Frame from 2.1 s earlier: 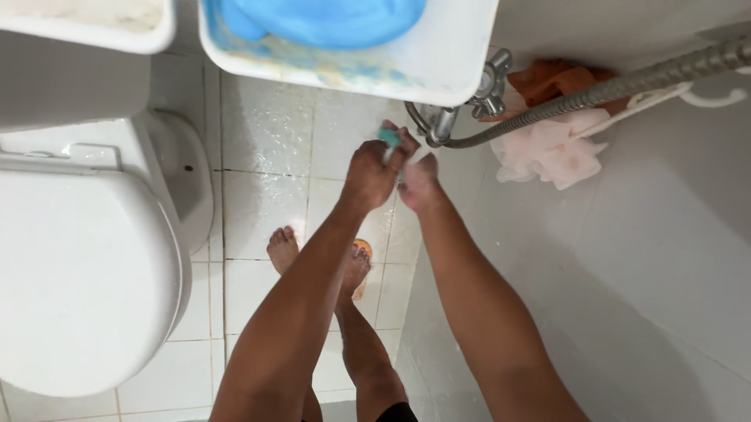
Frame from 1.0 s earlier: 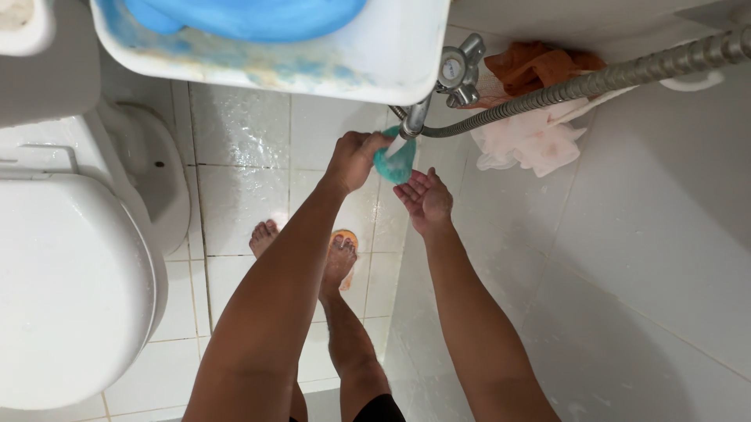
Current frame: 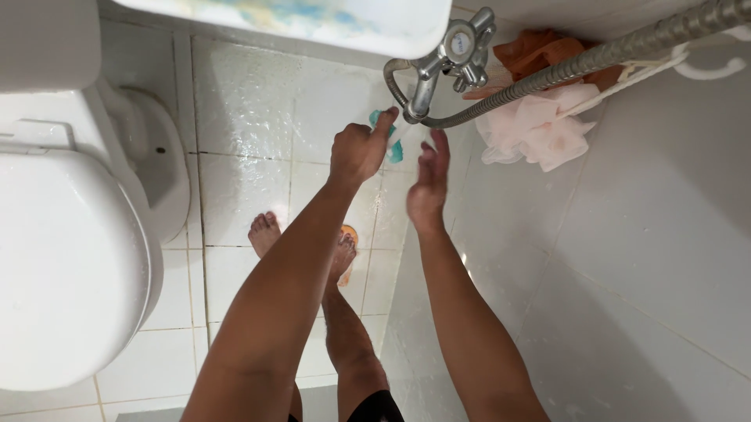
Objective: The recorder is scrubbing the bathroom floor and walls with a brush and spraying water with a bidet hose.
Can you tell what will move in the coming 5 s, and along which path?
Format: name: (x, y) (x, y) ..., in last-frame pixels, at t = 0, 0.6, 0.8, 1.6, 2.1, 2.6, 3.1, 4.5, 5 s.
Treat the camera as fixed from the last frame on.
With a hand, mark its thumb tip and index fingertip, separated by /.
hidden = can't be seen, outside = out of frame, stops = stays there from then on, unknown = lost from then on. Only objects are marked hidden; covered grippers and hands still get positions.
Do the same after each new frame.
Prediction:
teal scrub brush: (386, 136) (389, 145) (402, 125) (388, 134) (391, 128) (401, 129) (404, 146) outside outside
chrome cross-shaped faucet handle: (461, 45) (461, 45) (461, 45) (461, 45) (461, 45) (461, 45) (461, 45) (447, 72) (445, 86)
left hand: (394, 111)/(379, 154) (384, 131)/(375, 158) (400, 128)/(387, 138) (374, 119)/(379, 140) (373, 112)/(371, 128) (374, 108)/(382, 134) (402, 139)/(397, 163) outside unknown
right hand: (427, 152)/(434, 132) (385, 85)/(356, 106) (407, 113)/(391, 104) (395, 77)/(357, 97) (385, 99)/(373, 93) (398, 108)/(383, 110) (471, 124)/(484, 99) (471, 25)/(521, 36) unknown

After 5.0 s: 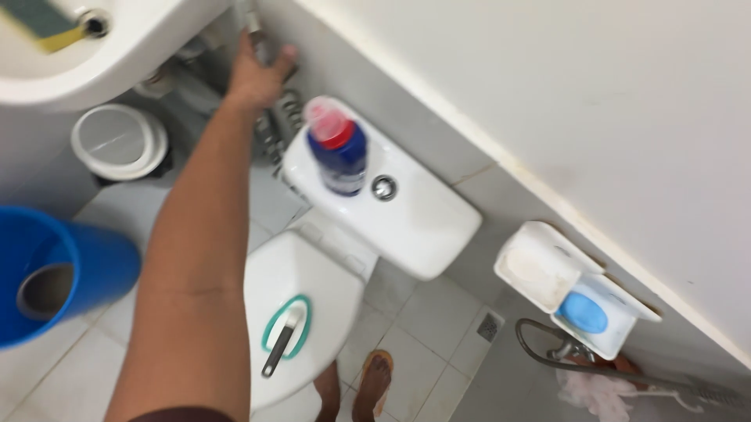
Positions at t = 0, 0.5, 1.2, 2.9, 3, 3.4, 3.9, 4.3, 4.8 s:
steel bidet sprayer with coiled hose: (257, 41) (191, 284) outside outside outside outside outside outside outside
left hand: (288, 50)/(251, 25) (177, 244)/(206, 270) outside unknown

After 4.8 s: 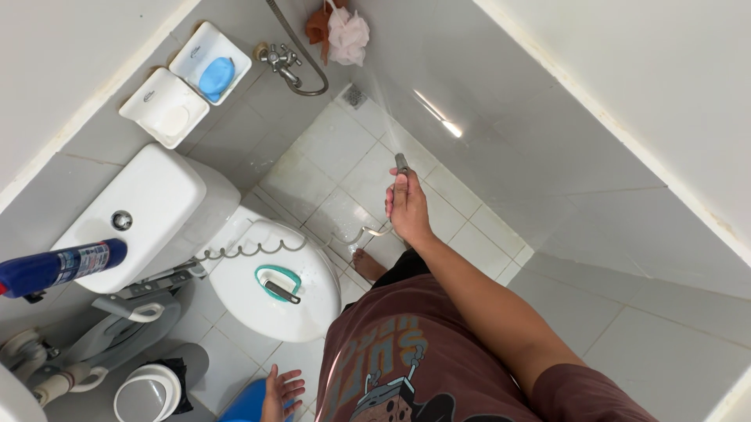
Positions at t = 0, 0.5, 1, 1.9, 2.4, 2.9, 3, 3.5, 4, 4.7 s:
steel bidet sprayer with coiled hose: (401, 171) (420, 166) (373, 195) (318, 253) (399, 235) (446, 246) (437, 237) (409, 264) (194, 111) (354, 198)
left hand: (275, 364)/(301, 371) (275, 347)/(299, 352) (277, 368)/(304, 369) (304, 289)/(299, 275) (408, 254)/(388, 226) (450, 259)/(435, 264) (441, 258)/(427, 271) (396, 284)/(396, 300) (154, 134)/(213, 193) (329, 203)/(340, 251)
right hand: (399, 174)/(389, 173) (419, 172)/(404, 166) (372, 199)/(361, 201) (316, 255)/(320, 262) (404, 238)/(393, 232) (502, 267)/(486, 260) (516, 276)/(505, 278) (533, 327)/(520, 337) (514, 339)/(499, 347) (517, 388)/(498, 392)

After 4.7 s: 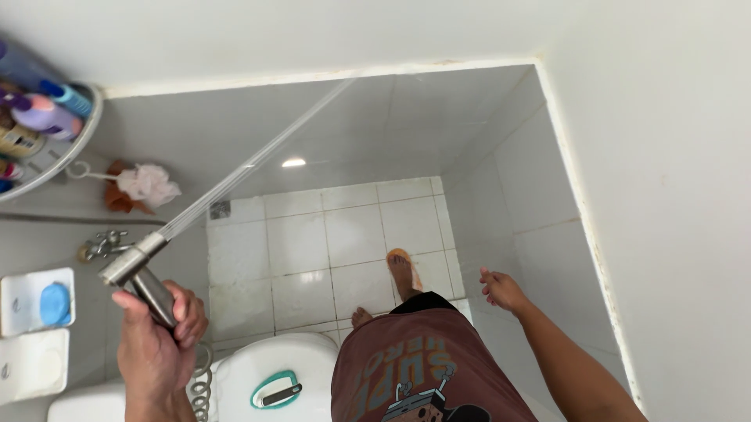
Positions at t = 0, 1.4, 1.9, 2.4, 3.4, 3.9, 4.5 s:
steel bidet sprayer with coiled hose: (138, 277) hidden outside outside outside outside outside
right hand: (482, 268)/(481, 285) (517, 360)/(506, 377) outside outside outside outside outside

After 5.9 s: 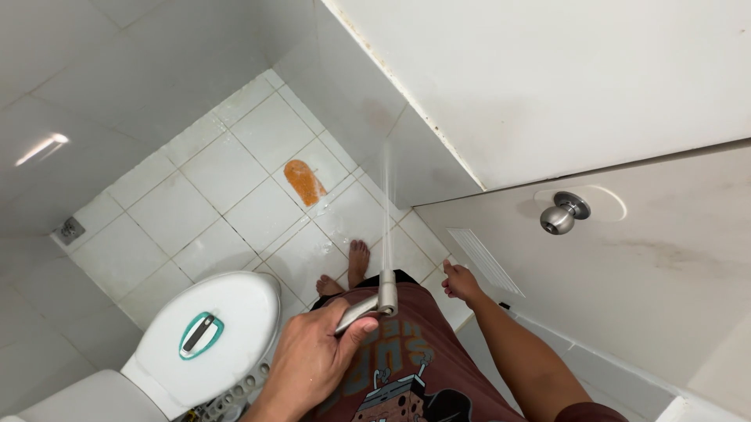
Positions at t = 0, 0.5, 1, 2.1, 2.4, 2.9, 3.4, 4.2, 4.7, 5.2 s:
steel bidet sprayer with coiled hose: (375, 302) (337, 342) (336, 321) (364, 275) (347, 260) (328, 263) (312, 239) (304, 274) (274, 260) (289, 296)
left hand: (373, 319)/(344, 331) (334, 368)/(307, 372) (334, 345)/(310, 353) (363, 292)/(335, 301) (347, 281)/(324, 288) (327, 281)/(310, 295) (317, 262)/(304, 283) (306, 296)/(290, 305) (284, 282)/(276, 297) (294, 324)/(276, 318)
right hand: (444, 259)/(443, 274) (440, 266)/(438, 279) (446, 251)/(444, 264) (454, 233)/(453, 247) (450, 231)/(450, 245) (443, 229)/(444, 243) (448, 229)/(448, 243) (437, 230)/(437, 244) (442, 229)/(443, 243) (435, 226)/(437, 240)

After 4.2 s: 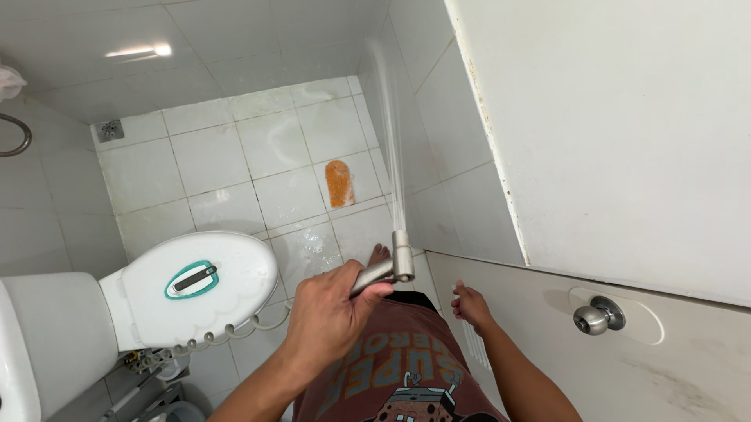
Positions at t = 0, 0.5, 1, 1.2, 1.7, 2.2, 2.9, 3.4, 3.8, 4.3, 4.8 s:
steel bidet sprayer with coiled hose: (390, 266) (360, 243) (389, 279) (389, 280) (312, 268) (266, 288) (348, 247) (182, 289) (246, 298) (336, 309) (296, 270)
left hand: (390, 286)/(360, 288) (366, 265)/(342, 276) (392, 305)/(361, 294) (390, 308)/(360, 293) (319, 293)/(301, 290) (273, 309)/(265, 312) (354, 271)/(344, 278) (195, 309)/(209, 315) (250, 314)/(252, 324) (329, 326)/(316, 334) (289, 293)/(295, 303)
right hand: (459, 282)/(452, 295) (464, 283)/(457, 296) (459, 278)/(453, 291) (460, 281)/(453, 293) (458, 276)/(452, 290) (452, 263)/(447, 277) (457, 282)/(452, 296) (437, 253)/(434, 266) (427, 241)/(421, 252) (346, 131)/(334, 136) (315, 159)/(304, 186)

